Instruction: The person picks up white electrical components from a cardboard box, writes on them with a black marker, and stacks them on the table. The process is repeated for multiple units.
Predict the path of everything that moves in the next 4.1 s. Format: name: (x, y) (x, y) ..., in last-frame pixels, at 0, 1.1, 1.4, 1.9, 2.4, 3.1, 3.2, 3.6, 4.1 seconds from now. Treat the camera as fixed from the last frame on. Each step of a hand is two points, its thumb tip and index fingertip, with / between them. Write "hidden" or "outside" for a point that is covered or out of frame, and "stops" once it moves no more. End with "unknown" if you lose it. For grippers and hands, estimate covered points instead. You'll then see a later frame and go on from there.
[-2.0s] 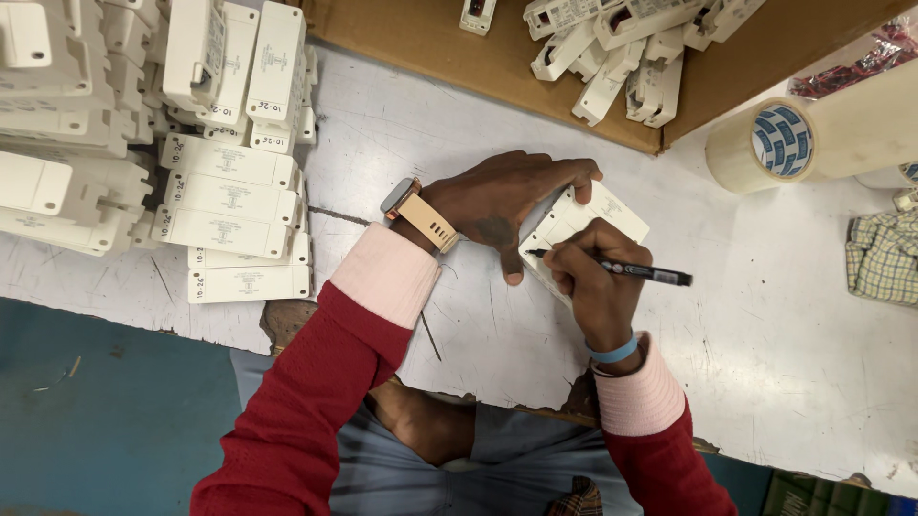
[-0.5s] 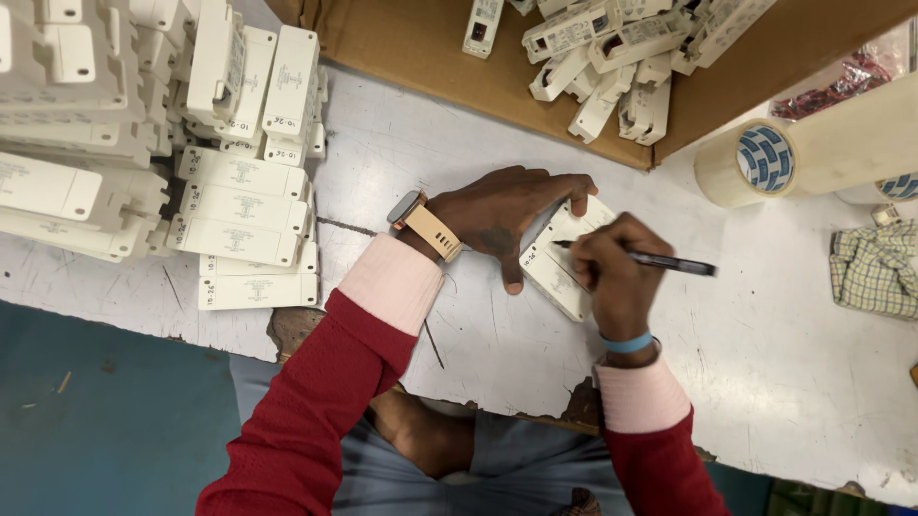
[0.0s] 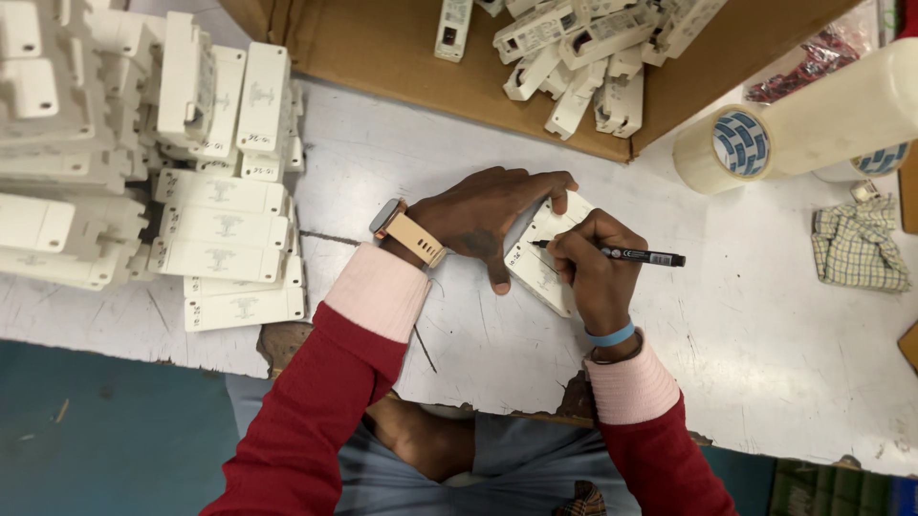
black marker: (611, 252) (613, 251) (615, 252) (613, 252) (628, 234) (622, 229) stops
right hand: (564, 236)/(571, 252) (569, 234)/(573, 249) (571, 231)/(577, 248) (571, 232)/(573, 249) (585, 215)/(588, 231) (577, 212)/(588, 230) (578, 212)/(587, 230) (582, 210)/(589, 227) (584, 208)/(592, 225)

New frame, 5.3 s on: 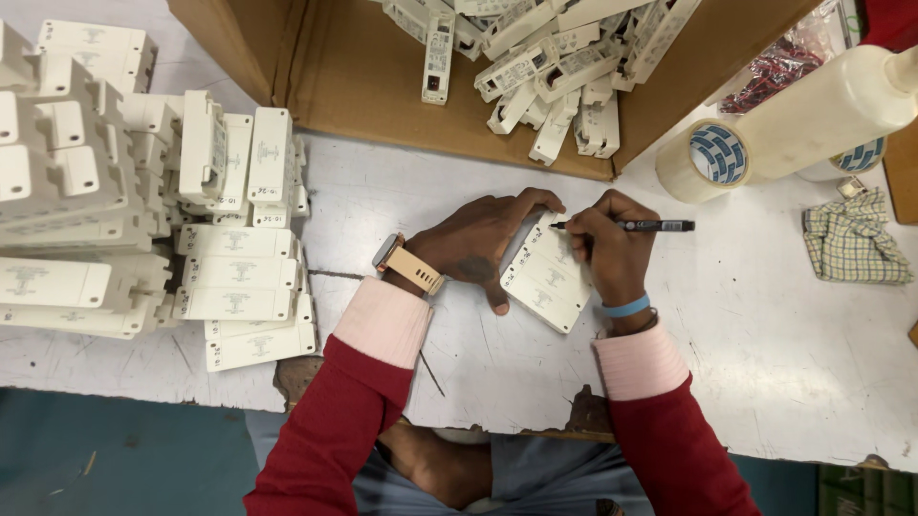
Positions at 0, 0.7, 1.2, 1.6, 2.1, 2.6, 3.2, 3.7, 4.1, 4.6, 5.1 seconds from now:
black marker: (622, 225) (621, 223) (624, 223) (622, 220) (620, 221) (650, 222) (572, 250) (298, 266) (286, 271) (296, 314) (344, 335)
bunch of four white electrical components: (549, 271) (555, 270) (558, 269) (560, 272) (555, 270) (558, 268) (518, 246) (230, 263) (205, 243) (189, 242) (193, 257)
white electrical component: (235, 304) (235, 304) (235, 304) (235, 304) (235, 304) (235, 304) (235, 304) (225, 306) (216, 307) (206, 309) (225, 350)
white electrical component: (240, 272) (240, 272) (240, 272) (240, 272) (240, 272) (240, 272) (240, 272) (240, 272) (240, 272) (240, 272) (260, 295)
left hand: (493, 314)/(551, 208) (499, 314)/(558, 207) (500, 316)/(559, 205) (500, 317)/(558, 207) (498, 316)/(555, 202) (500, 315)/(555, 200) (484, 284)/(461, 194) (271, 343)/(253, 346) (250, 327)/(231, 341) (216, 322)/(219, 307) (240, 327)/(186, 302)
right hand: (581, 215)/(583, 230) (578, 214)/(584, 228) (581, 211)/(587, 226) (581, 209)/(591, 224) (581, 206)/(588, 221) (608, 196)/(611, 210) (517, 294)/(553, 217) (273, 312)/(250, 211) (218, 295)/(229, 188) (228, 310)/(269, 279) (288, 326)/(306, 295)

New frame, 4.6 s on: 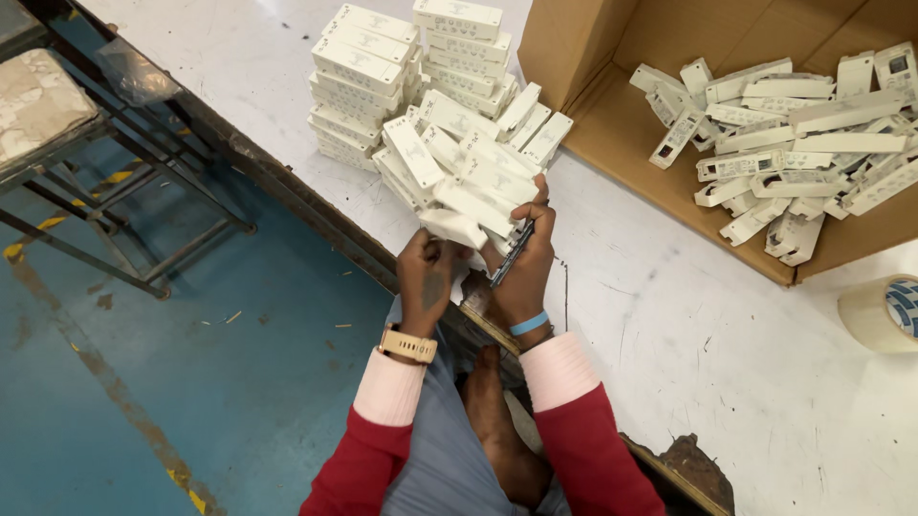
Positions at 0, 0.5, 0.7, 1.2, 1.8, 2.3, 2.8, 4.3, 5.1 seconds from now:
black marker: (514, 249) (529, 282) (533, 278) (514, 318) (501, 303) (510, 309) (518, 294) (524, 221) (493, 284)
white electrical component: (453, 226) (456, 251) (456, 255) (437, 269) (425, 267) (419, 258) (469, 278) (447, 248) (468, 283)
white electrical component: (473, 206) (483, 236) (482, 243) (466, 263) (453, 256) hidden hidden (444, 250) (444, 250)
white electrical component: hidden hidden hidden (493, 255) (466, 235) (466, 235) (466, 235) (479, 212) (457, 223)
left hand: (454, 237)/(456, 232) (465, 247)/(447, 216) (456, 259)/(419, 226) (463, 297)/(429, 240) (445, 269)/(419, 243) (447, 269)/(385, 226) (448, 268)/(428, 254) (443, 254)/(406, 227) (453, 263)/(458, 257)
right hand: (479, 225)/(514, 218) (499, 258)/(526, 241) (510, 263)/(528, 243) (489, 289)/(513, 289) (476, 274)/(496, 273) (482, 264)/(509, 282) (491, 251)/(515, 255) (478, 227)/(524, 193) (465, 275)/(480, 264)

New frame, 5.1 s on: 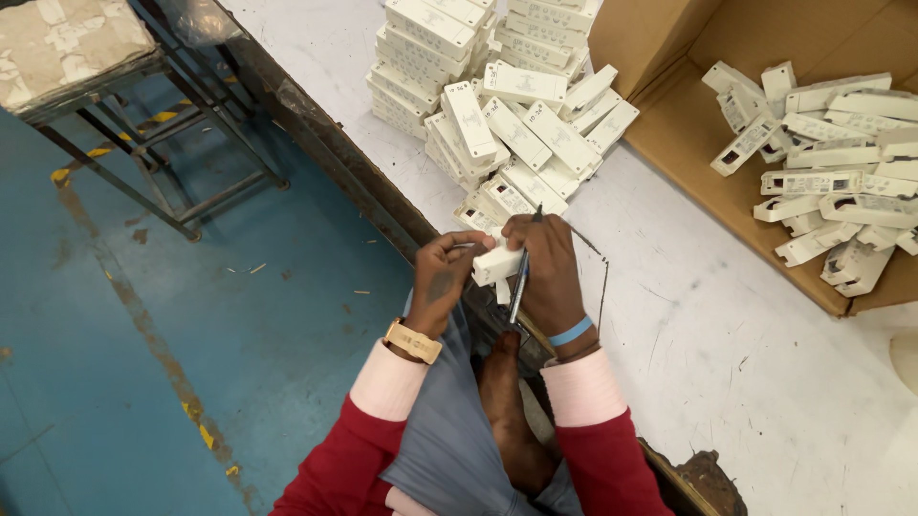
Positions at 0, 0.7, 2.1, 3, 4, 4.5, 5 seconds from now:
black marker: (524, 268) (539, 294) (495, 281) (792, 339) (796, 356) (745, 350) (764, 359)
white electrical component: (496, 264) (536, 270) (501, 192) (523, 214) stops
white electrical component: (480, 225) (476, 240) (482, 202) (512, 227) stops
bunch of three white electrical components: hidden hidden hidden hidden (757, 214) (709, 293) (713, 318)
left hand: (483, 241)/(489, 236) (493, 268)/(481, 233) (472, 215)/(466, 217) (610, 275)/(662, 266) (743, 261)/(743, 213) (685, 322)/(721, 269) (695, 326)/(715, 298)
right hand: (495, 254)/(514, 244) (490, 257)/(537, 256) (497, 237)/(493, 229) (763, 300)/(773, 298) (806, 300)/(817, 304) (722, 320)/(745, 292) (746, 307)/(773, 299)

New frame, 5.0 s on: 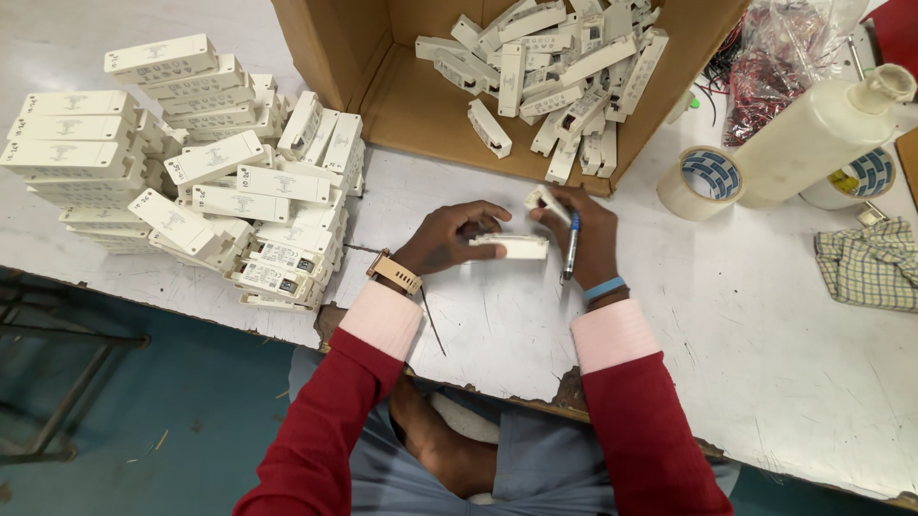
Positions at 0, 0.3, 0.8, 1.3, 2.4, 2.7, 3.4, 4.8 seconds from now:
black marker: (571, 244) (569, 248) (569, 246) (577, 264) (544, 247) (580, 252) (594, 250) (580, 241)
bunch of three white electrical components: (516, 236) (501, 241) (513, 240) (543, 240) (523, 237) (534, 246) (531, 252) (525, 251)
left hand: (503, 254)/(509, 219) (494, 202)/(487, 226) (502, 242)/(509, 210) (518, 243)/(525, 221) (511, 278)/(537, 200) (508, 284)/(546, 205) (505, 296)/(532, 205) (497, 290)/(532, 204)
right hand: (533, 211)/(548, 192) (535, 211)/(546, 197) (529, 218)/(548, 208) (544, 234)/(562, 210) (518, 216)/(542, 202) (547, 210)/(558, 202) (567, 207)/(567, 203) (544, 206)/(552, 199)

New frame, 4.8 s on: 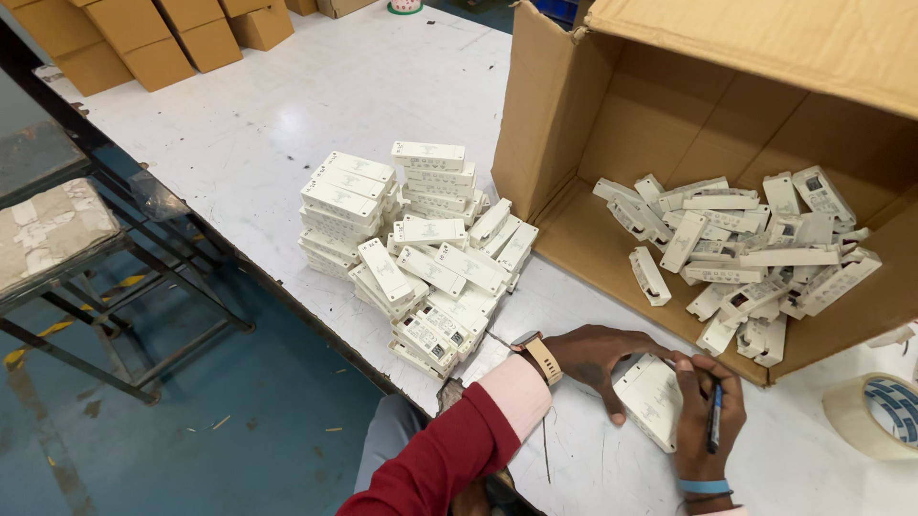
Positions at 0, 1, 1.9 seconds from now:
black marker: (714, 413) (711, 432) (737, 429)
left hand: (614, 424)/(672, 357) (632, 419)/(670, 348) (616, 424)/(671, 354)
right hand: (685, 364)/(693, 360) (641, 412)/(692, 391) (710, 375)/(721, 380)

